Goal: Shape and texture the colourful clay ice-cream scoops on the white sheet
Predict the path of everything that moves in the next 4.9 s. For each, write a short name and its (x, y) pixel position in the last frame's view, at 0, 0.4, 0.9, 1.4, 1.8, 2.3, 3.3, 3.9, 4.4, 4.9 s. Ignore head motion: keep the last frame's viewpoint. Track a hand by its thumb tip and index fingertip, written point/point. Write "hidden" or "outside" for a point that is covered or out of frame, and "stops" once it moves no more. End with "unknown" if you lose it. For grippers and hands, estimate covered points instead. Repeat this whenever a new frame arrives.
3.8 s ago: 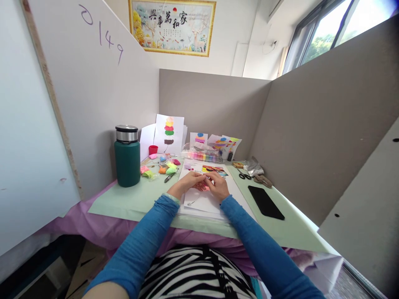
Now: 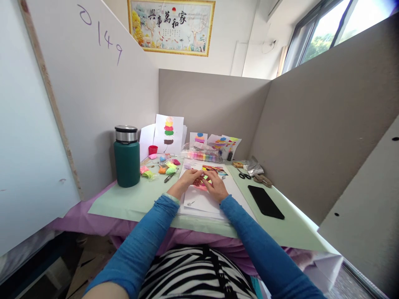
left hand: (206, 171)/(205, 178) (204, 167)/(203, 176) (204, 170)/(203, 173) (203, 168)/(205, 172) (204, 170)/(206, 171) (205, 170)/(206, 170) (204, 169)/(204, 174) (201, 168)/(202, 172) (204, 169)/(206, 173) (201, 165)/(207, 170)

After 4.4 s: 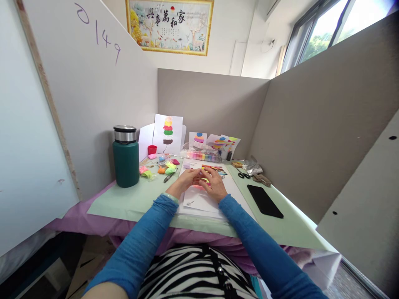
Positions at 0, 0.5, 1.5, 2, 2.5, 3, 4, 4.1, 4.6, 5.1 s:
left hand: (204, 168)/(206, 172) (200, 164)/(206, 170) (195, 160)/(208, 170) (196, 160)/(209, 171) (198, 162)/(211, 173) stops

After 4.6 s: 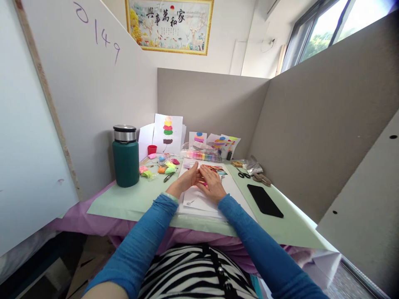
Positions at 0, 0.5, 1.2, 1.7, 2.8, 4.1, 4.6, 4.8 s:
left hand: (198, 161)/(211, 172) (198, 162)/(210, 172) (197, 161)/(209, 170) (197, 160)/(209, 170) (197, 160)/(208, 171) (202, 169)/(200, 168) (205, 170)/(202, 179) (207, 172)/(201, 183)
right hand: (197, 184)/(198, 167) (198, 183)/(198, 167) (198, 182)/(200, 167) (198, 182)/(199, 168) (198, 183)/(199, 167) (203, 180)/(203, 170) (203, 177)/(202, 171) (203, 177)/(201, 174)

